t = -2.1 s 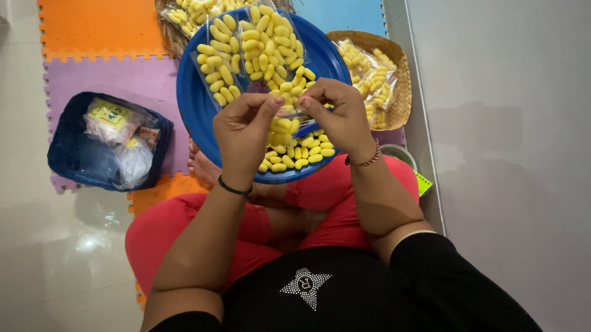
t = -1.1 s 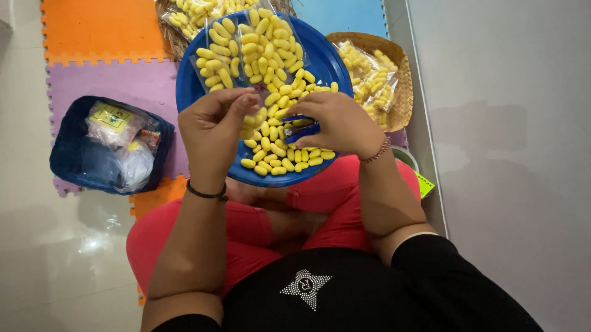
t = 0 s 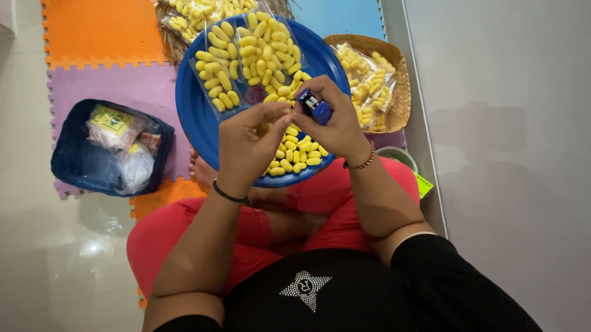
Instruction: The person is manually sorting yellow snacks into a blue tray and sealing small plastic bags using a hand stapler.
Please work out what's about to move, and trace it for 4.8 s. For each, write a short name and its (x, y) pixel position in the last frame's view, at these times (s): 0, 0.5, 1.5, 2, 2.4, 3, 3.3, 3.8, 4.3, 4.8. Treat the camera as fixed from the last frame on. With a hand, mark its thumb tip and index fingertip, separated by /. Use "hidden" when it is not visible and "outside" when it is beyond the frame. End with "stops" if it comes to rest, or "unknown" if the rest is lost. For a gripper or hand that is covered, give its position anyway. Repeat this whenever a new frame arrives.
blue hand stapler: (314, 106) (337, 97) (393, 84) (400, 88) (400, 82) (402, 88) (396, 88) (399, 89) (354, 107) (316, 104)
small clear bag of yellow snacks: (282, 127) (285, 106) (344, 80) (345, 84) (349, 75) (359, 76) (341, 81) (348, 80) (305, 112) (279, 122)
left hand: (288, 118)/(287, 105) (234, 102)/(229, 87) (178, 113)/(172, 113) (178, 132)/(183, 142) (160, 66)/(152, 56) (235, 207)/(226, 196) (294, 184)/(289, 163) (273, 170)/(266, 170) (292, 165)/(286, 107) (290, 125)/(291, 114)
right hand: (290, 115)/(296, 92) (313, 100)/(321, 80) (374, 84)/(388, 66) (374, 82)/(393, 69) (373, 80)/(392, 64) (383, 82)/(401, 69) (374, 82)/(393, 69) (378, 85)/(395, 71) (326, 116)/(338, 94) (295, 107)/(302, 87)

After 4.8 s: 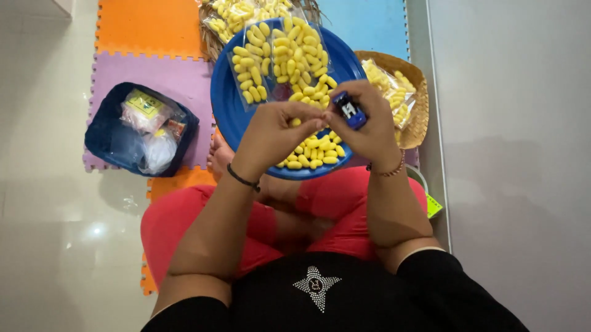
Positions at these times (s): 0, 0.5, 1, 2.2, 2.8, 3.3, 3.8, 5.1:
left hand: (320, 128)/(321, 118) (317, 128)/(320, 123) (313, 115)/(319, 113) (321, 120)/(328, 114) stops
right hand: (328, 112)/(336, 93) (324, 119)/(332, 95) (328, 117)/(333, 103) (326, 124)/(337, 97) (333, 117)/(340, 99) stops

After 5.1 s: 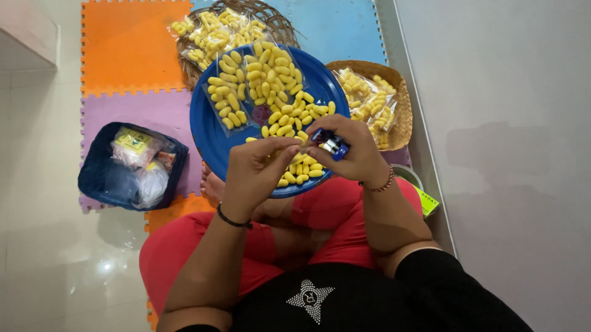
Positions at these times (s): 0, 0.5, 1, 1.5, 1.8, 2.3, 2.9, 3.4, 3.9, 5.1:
blue hand stapler: (330, 144) (330, 142) (335, 123) (302, 144) (291, 146) (291, 145) (299, 146) (296, 138) (298, 150) (300, 149)
small clear bag of yellow snacks: (295, 155) (283, 152) (273, 144) (265, 150) (264, 151) (266, 153) (268, 154) (264, 154) (273, 156) (274, 156)
left hand: (293, 149)/(298, 140) (302, 159)/(296, 129) (279, 141)/(274, 131) (276, 146)/(272, 137) (276, 145)/(272, 139) (279, 147)/(277, 139) (277, 149)/(275, 140) (280, 147)/(278, 138) stops
right hand: (309, 147)/(310, 131) (310, 143)/(310, 130) (314, 137)/(317, 106) (305, 161)/(294, 121) (295, 158)/(294, 131) (300, 156)/(297, 130) (300, 157)/(299, 131) (304, 149)/(280, 121) (291, 168)/(297, 135) (298, 163)/(298, 132)

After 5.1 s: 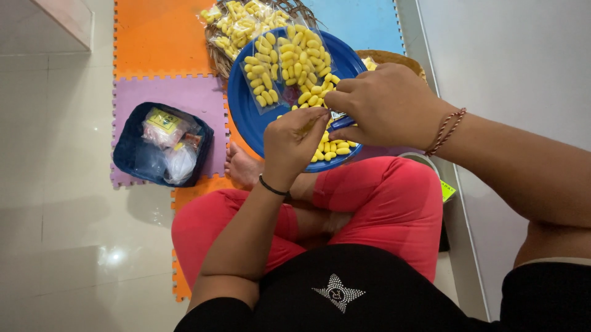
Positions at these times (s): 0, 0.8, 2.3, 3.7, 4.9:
blue hand stapler: (342, 120) (345, 123) (325, 131) stops
small clear bag of yellow snacks: (316, 126) (316, 126) (323, 105) (324, 104) (377, 75)
left hand: (325, 120)/(324, 110) (329, 131)/(325, 108) (322, 121)/(311, 90) (324, 122)/(317, 98) (315, 115)/(298, 80)
right hand: (338, 135)/(340, 103) (337, 132)/(333, 104) (321, 130)/(327, 119) (330, 120)/(336, 108) (383, 87)/(394, 71)

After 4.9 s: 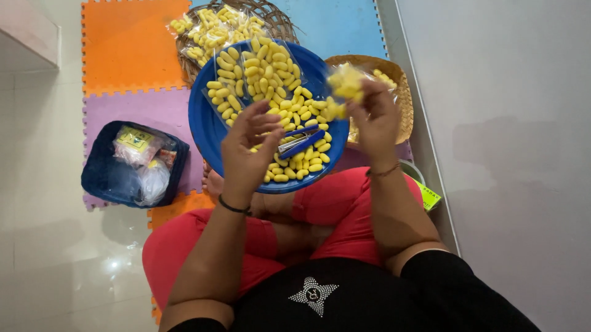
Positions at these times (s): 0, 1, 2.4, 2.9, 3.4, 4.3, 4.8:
small clear bag of yellow snacks: (224, 102) (229, 108) (253, 132) (268, 129) (269, 129) (270, 136) (270, 137)
left hand: (283, 132)/(264, 100) (190, 116)/(175, 96) (270, 139)/(267, 129) (275, 141)/(274, 143) (269, 139)/(269, 146) (274, 141)/(277, 146) (277, 142)/(273, 137)
right hand: (349, 102)/(358, 86) (236, 80)/(222, 74) (269, 132)/(269, 132) (288, 127)/(272, 118) (285, 130)/(276, 113) (283, 133)/(283, 127) (282, 131)/(280, 127)

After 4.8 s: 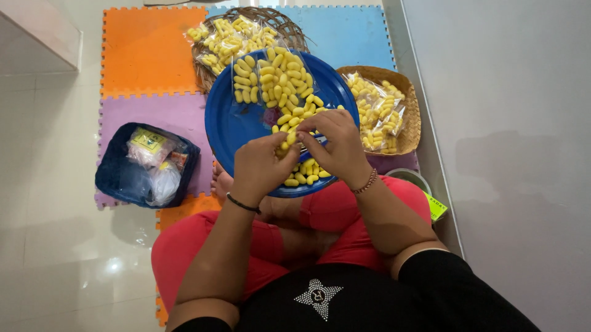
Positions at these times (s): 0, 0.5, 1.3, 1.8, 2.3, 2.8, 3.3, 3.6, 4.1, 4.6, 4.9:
blue hand stapler: (310, 148) (310, 148) (310, 148) (310, 148) (310, 148) (310, 148) (310, 148) (310, 148) (305, 149) (302, 148) (309, 124)
small clear bag of yellow snacks: (289, 139) (293, 135) (295, 131) (291, 143) (295, 146) (287, 149) (293, 152) (293, 151) (260, 144) stops
left hand: (293, 145)/(288, 140) (285, 137)/(286, 157) (278, 136)/(283, 131) (284, 130)/(296, 119) (292, 131)/(296, 125) (276, 127)/(288, 131) (292, 139)/(295, 132) (292, 136)/(295, 132) (269, 126)/(266, 121) (262, 127)/(258, 122) (265, 128)/(261, 123)
right hand: (300, 133)/(298, 129) (296, 139)/(295, 130) (304, 129)/(310, 120) (304, 127)/(305, 125) (304, 131)/(303, 127) (302, 134)/(302, 131) (299, 140)/(299, 137) (304, 136)/(302, 131) (304, 149)/(300, 135) (302, 159)/(298, 137) (313, 137)/(307, 110)

